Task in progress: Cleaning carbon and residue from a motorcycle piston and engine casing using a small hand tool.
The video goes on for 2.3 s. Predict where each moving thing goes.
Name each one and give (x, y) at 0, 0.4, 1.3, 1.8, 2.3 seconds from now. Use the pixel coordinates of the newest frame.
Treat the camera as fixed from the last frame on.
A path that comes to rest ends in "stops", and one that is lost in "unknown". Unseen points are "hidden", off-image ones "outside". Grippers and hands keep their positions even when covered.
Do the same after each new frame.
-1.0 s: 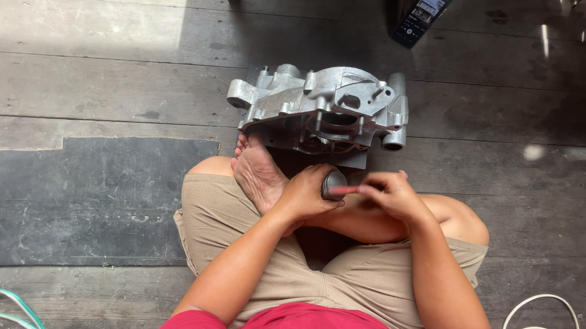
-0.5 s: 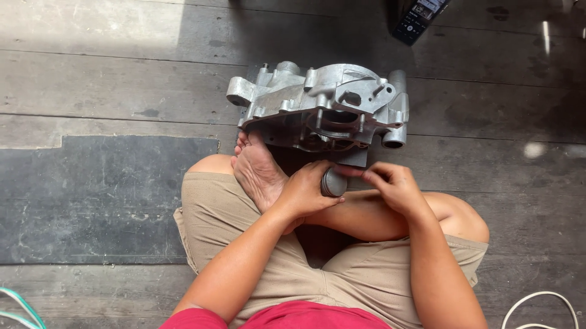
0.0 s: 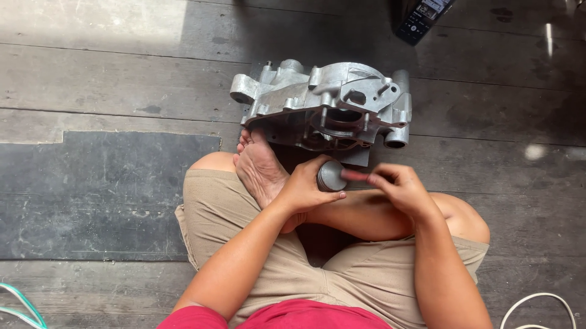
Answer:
small red brush: (361, 177) (363, 171) (360, 175) (364, 181) (353, 190)

